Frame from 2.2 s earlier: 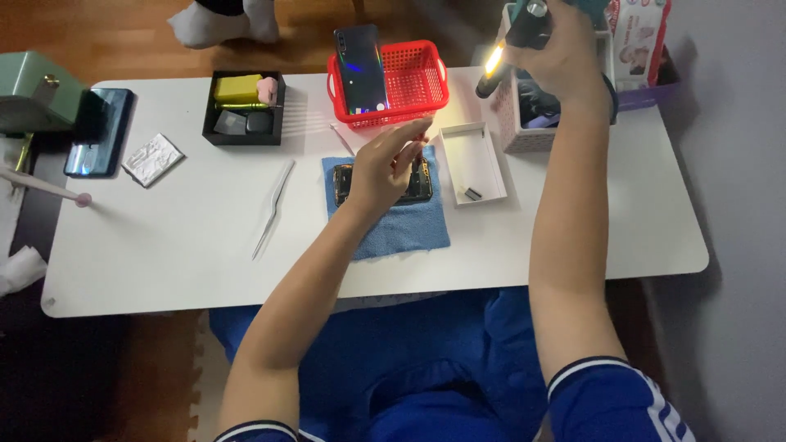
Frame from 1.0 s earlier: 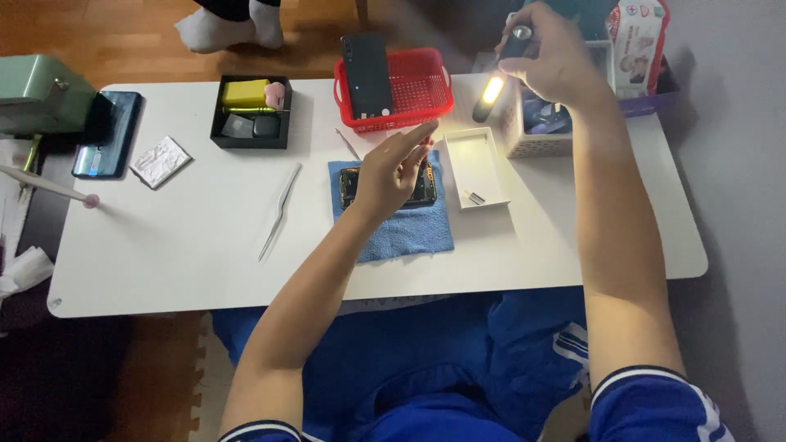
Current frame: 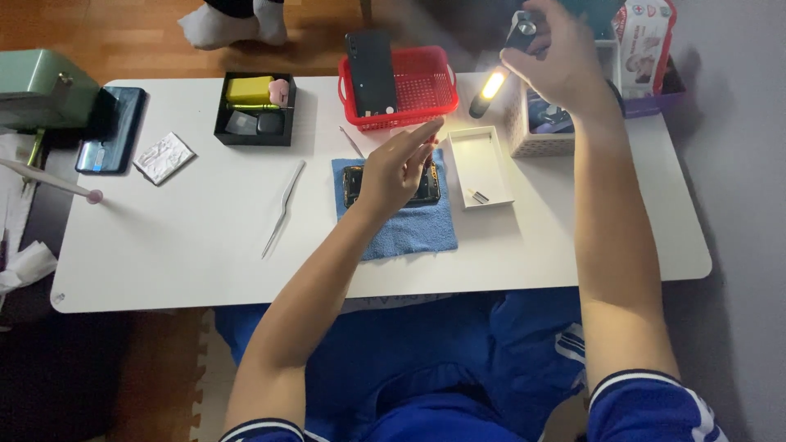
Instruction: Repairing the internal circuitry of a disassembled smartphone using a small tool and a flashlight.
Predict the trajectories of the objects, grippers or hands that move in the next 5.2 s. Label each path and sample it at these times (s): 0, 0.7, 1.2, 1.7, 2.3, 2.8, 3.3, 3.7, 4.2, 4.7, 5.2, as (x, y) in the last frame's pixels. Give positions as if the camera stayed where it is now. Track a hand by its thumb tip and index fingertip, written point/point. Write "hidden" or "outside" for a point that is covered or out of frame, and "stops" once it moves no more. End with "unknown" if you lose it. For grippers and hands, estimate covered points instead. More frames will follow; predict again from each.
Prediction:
small red screwdriver: (432, 142) (434, 151) (429, 154) (429, 157) (466, 143) (464, 149) (462, 153) (465, 152) stops
left hand: (432, 153)/(435, 120) (435, 157)/(442, 146) (438, 168)/(443, 157) (437, 174)/(437, 163) (430, 171)/(428, 164) (432, 169)/(422, 167) (430, 167)/(421, 167) (433, 163)/(421, 168) (435, 167)/(430, 163) (431, 167)/(424, 164) (411, 153)/(412, 152)
right hand: (509, 53)/(522, 11) (428, 134)/(426, 126) (422, 135)/(423, 129) (425, 139)/(423, 133) (479, 116)/(475, 110) (470, 116)/(470, 111) (469, 116)/(467, 114) (474, 114)/(471, 113) (479, 111)/(475, 110) (479, 110)/(476, 112) (484, 112)/(478, 116)

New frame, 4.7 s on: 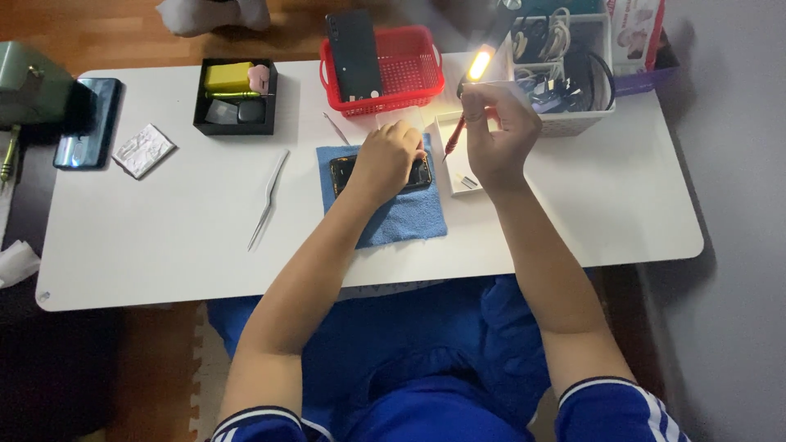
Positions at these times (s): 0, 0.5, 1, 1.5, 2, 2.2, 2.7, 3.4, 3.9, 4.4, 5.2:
small red screwdriver: (457, 133) (457, 134) (458, 134) (458, 132) (458, 132) (458, 133) (456, 135) (457, 136) (455, 136) (446, 137) (441, 132)
left hand: (421, 152)/(414, 149) (399, 139)/(401, 138) (375, 120)/(378, 128) (412, 148)/(415, 144) (423, 153)/(422, 152) (422, 148)/(415, 155) (412, 140)/(411, 147) (423, 153)/(417, 153) (380, 121)/(383, 125) (387, 118)/(388, 121) (406, 129)/(406, 129)
right hand: (464, 90)/(462, 93) (470, 93)/(464, 97) (472, 91)/(465, 96) (471, 91)/(464, 98) (470, 91)/(462, 98) (469, 92)/(462, 98) (468, 93)/(462, 99) (468, 94)/(461, 99) (465, 95)/(461, 99) (457, 98)/(454, 97) (447, 104)/(447, 103)

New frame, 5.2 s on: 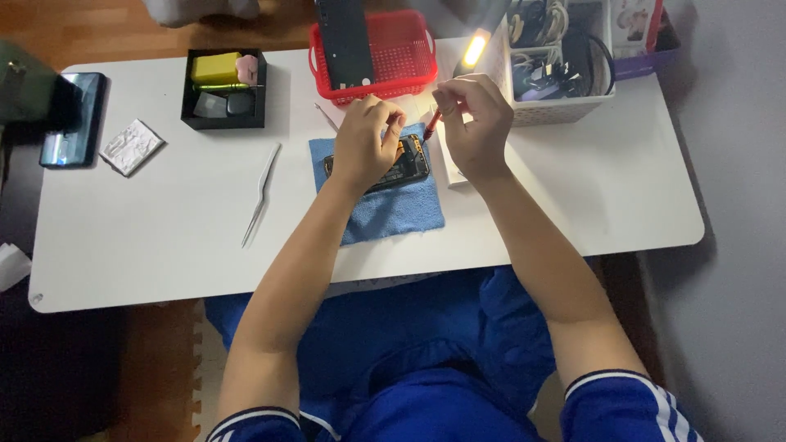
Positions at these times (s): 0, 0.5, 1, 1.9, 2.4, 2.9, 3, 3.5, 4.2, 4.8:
left hand: (399, 118)/(399, 118) (400, 120)/(401, 120) (412, 145)/(420, 140) (406, 141)/(414, 138) (400, 131)/(408, 129) (400, 132)/(407, 128) stops

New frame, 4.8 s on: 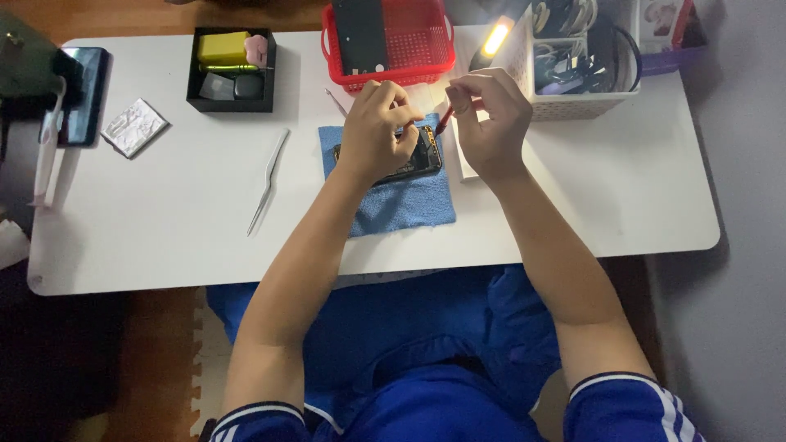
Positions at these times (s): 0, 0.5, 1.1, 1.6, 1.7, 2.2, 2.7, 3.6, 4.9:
right hand: (452, 87)/(452, 87) (453, 87)/(452, 86) (453, 88)/(452, 87) (437, 96)/(444, 87) (438, 97)/(443, 87) (429, 103)/(434, 88) (432, 102)/(429, 82) (443, 94)/(432, 80) (445, 94)/(437, 66)

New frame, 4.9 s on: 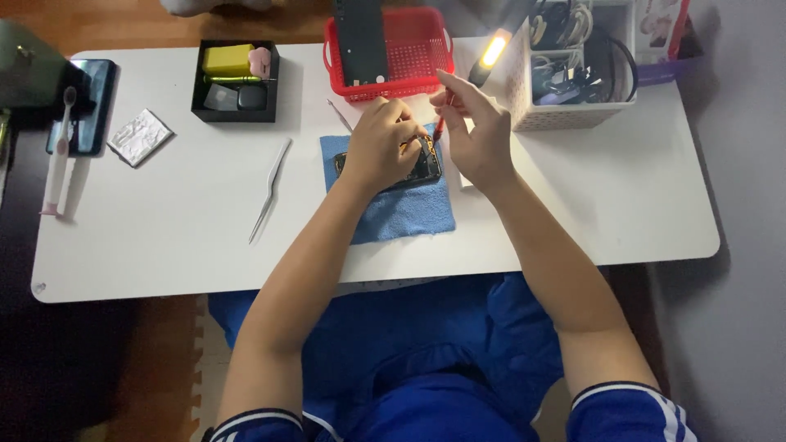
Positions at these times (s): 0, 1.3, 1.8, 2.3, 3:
left hand: (418, 134)/(420, 132) (415, 129)/(415, 130) (407, 129)/(412, 126) (404, 127)/(414, 121) (436, 148)/(427, 147)
right hand: (444, 105)/(436, 78) (427, 115)/(419, 86) (423, 115)/(419, 92) (427, 112)/(425, 85) (456, 95)/(460, 69)

